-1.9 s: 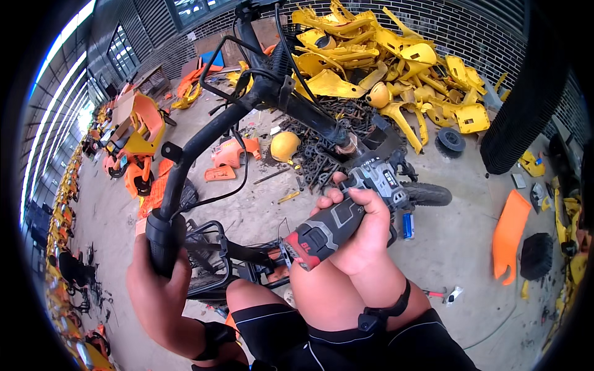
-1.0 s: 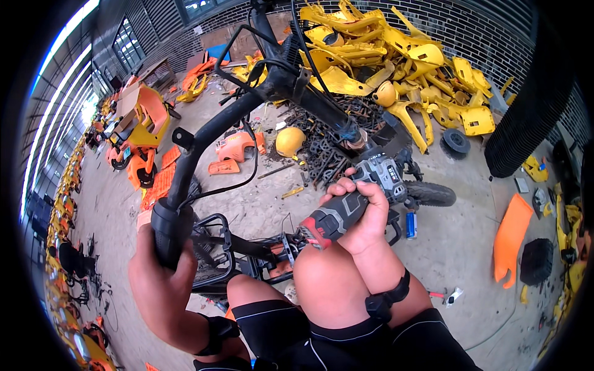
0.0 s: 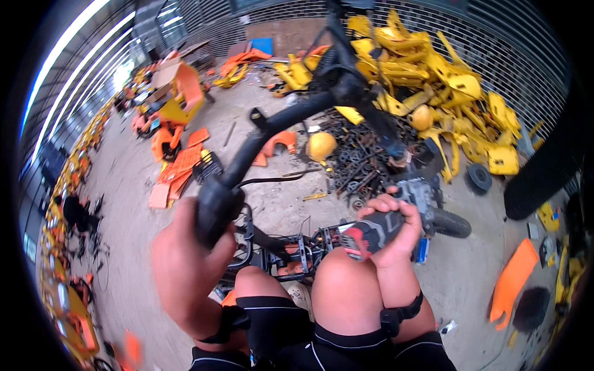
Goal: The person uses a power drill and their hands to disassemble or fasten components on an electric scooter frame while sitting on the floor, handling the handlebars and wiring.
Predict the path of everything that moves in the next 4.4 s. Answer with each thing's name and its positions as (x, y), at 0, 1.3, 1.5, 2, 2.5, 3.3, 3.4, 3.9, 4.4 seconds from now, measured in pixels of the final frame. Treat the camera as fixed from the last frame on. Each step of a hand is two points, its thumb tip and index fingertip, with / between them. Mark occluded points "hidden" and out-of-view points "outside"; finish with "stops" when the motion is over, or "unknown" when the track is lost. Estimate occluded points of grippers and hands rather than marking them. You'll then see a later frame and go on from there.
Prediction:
black scooter handlebar with stem: (347, 88) (340, 93) (340, 95) (338, 96) (343, 94) (343, 80) stops
left hand: (227, 229)/(203, 211) (238, 231)/(213, 211) (238, 230)/(215, 213) (238, 229)/(214, 213) (240, 228)/(217, 212) (215, 219)/(193, 196) (212, 219)/(191, 195) (218, 218)/(198, 199) (216, 220)/(198, 200)

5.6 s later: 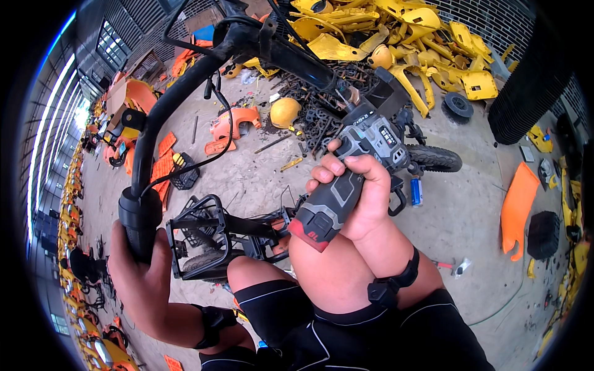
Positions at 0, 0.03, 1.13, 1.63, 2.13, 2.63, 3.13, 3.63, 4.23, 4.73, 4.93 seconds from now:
gray and red cordless drill: (356, 167) (356, 167) (358, 159) (364, 154) (363, 156) (362, 155) (365, 154) (370, 149) (366, 146) stops

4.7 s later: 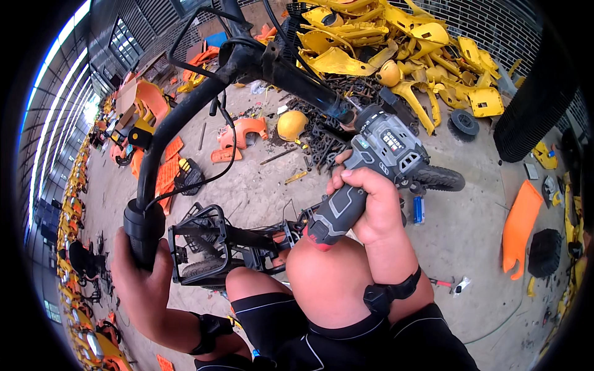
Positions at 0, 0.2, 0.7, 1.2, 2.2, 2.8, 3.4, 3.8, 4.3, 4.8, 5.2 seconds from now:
gray and red cordless drill: (369, 167) (365, 167) (365, 164) (363, 158) (352, 147) (359, 150) (369, 151) (362, 147) (367, 151) (371, 147) (451, 174)
black scooter handlebar with stem: (243, 59) (244, 60) (263, 65) (271, 60) (272, 52) (277, 65) (272, 52) (264, 53) (281, 60) (283, 61) (268, 54)
left hand: (156, 241)/(136, 229) (156, 241)/(136, 231) (177, 248)/(155, 240) (179, 248)/(152, 236) (169, 244)/(146, 237) (184, 259)/(160, 257) (181, 257)/(153, 244) (179, 262)/(154, 257) (188, 268)/(161, 263) (191, 269)/(164, 261) (179, 263)/(152, 248)
right hand: (349, 173)/(341, 158) (344, 174)/(335, 158) (342, 172)/(332, 156) (338, 170)/(329, 151) (325, 158)/(319, 141) (334, 160)/(324, 142) (342, 161)/(332, 143) (335, 157)/(327, 142) (339, 163)/(331, 145) (346, 159)/(335, 139) (437, 178)/(425, 147)

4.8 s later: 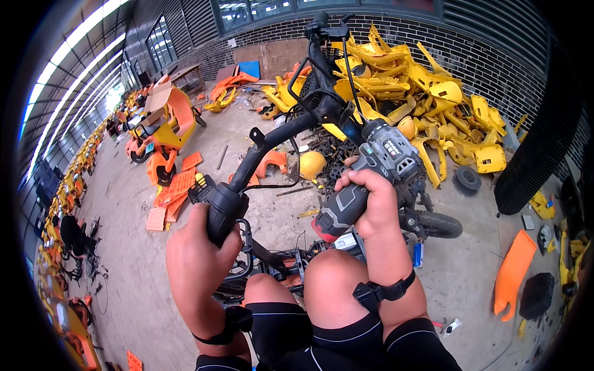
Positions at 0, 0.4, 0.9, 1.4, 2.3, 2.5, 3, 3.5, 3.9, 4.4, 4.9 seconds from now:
gray and red cordless drill: (371, 169) (426, 191) (432, 218) (421, 189) (418, 181) (422, 182) (419, 182) (420, 178) (420, 177) (415, 179) (410, 177)
black scooter handlebar with stem: (327, 107) (320, 101) (304, 102) (297, 103) (286, 106) (275, 110) (274, 111) (264, 117) (262, 117) (262, 115) (263, 112)
left hand: (230, 229)/(210, 217) (222, 221)/(204, 204) (217, 217)/(198, 202) (219, 219)/(199, 202) (218, 220)/(199, 200) (217, 222)/(199, 198) (216, 226)/(198, 201) stops
right hand: (354, 173)/(349, 162) (415, 192)/(409, 173) (418, 227)/(419, 214) (407, 199)/(408, 190) (409, 192)/(412, 190) (413, 194)/(418, 189) (411, 197)/(419, 190) (410, 196)/(419, 187) (411, 193)/(419, 185) (410, 193)/(417, 181) (412, 192)/(417, 180)

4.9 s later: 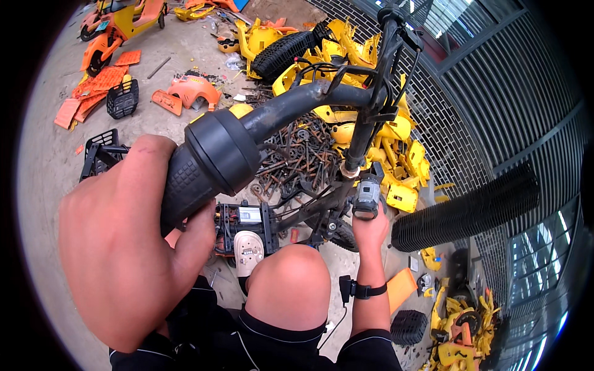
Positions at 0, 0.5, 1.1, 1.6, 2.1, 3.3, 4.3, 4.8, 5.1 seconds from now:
gray and red cordless drill: (366, 199) (361, 207) (352, 233) (353, 232) (346, 232) (337, 230) (353, 239) (392, 250) (351, 251)
black scooter handlebar with stem: (376, 97) (378, 99) (390, 108) (389, 110) (386, 106) (401, 109) (412, 115) (414, 119) (414, 121)
left hand: (187, 210)/(173, 152) (189, 208)/(172, 155) (191, 196)/(174, 148) (188, 195)/(171, 148) (190, 195)/(171, 152) (210, 208)/(180, 182) (216, 211)/(185, 184) (217, 203)/(192, 162) (221, 201)/(193, 166)
right hand: (360, 214)/(370, 206) (354, 218)/(366, 210) (340, 242)/(353, 233) (342, 243)/(355, 234) (341, 244)/(354, 233) (323, 241)/(339, 228) (336, 241)/(346, 228) (368, 257)/(358, 211) (331, 262)/(318, 221)

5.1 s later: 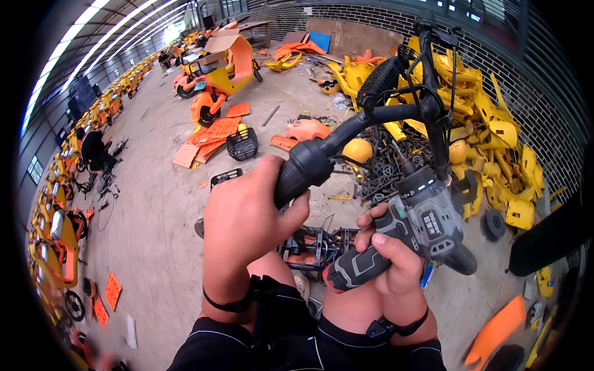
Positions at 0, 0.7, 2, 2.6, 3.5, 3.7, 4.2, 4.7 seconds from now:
gray and red cordless drill: (401, 234) (410, 195) (405, 196) (412, 201) (420, 200) (430, 203) (433, 207) (452, 203)
black scooter handlebar with stem: (430, 109) (424, 107) (420, 106) (424, 108) (427, 113) (423, 113) (402, 121) (368, 122)
left hand: (299, 194)/(279, 173) (298, 194)/(280, 169) (299, 195)/(281, 167) (298, 194)/(280, 165) (289, 187)/(279, 161) (288, 188)/(278, 159) (284, 193)/(264, 157) (319, 182)/(303, 147)
right hand: (380, 240)/(374, 209) (393, 197)/(388, 190) (385, 199)/(385, 192) (398, 203)/(389, 192) (406, 198)/(404, 184) (415, 199)/(413, 186) (422, 205)/(420, 192) (420, 206)/(430, 190)

